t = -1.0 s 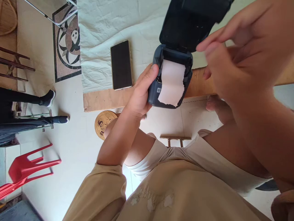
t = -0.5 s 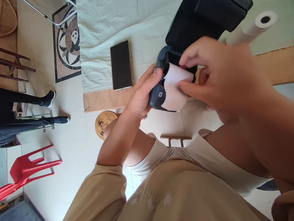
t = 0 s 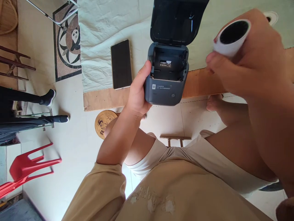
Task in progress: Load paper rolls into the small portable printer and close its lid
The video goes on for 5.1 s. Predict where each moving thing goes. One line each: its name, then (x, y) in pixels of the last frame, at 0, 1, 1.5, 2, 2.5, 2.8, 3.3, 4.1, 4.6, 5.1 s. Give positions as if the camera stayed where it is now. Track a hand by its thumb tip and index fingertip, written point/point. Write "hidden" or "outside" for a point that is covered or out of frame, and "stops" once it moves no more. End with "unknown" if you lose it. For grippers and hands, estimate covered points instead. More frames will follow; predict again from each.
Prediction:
dark portable printer with hinged lid: (168, 69) (170, 70) (169, 71) (168, 72) (170, 73) (170, 72) (172, 74) (170, 75) (172, 80) (172, 81)
thin paper roll with wide black core: (231, 41) (204, 51) stops
white paper roll with narrow core: (269, 19) (247, 33) (230, 40) (186, 60) (176, 63) (170, 77) hidden (169, 96) (164, 106) (162, 108)
left hand: (141, 57)/(165, 62) (145, 55)/(164, 69) unknown
right hand: (196, 63)/(212, 46) (232, 60)/(247, 9) unknown

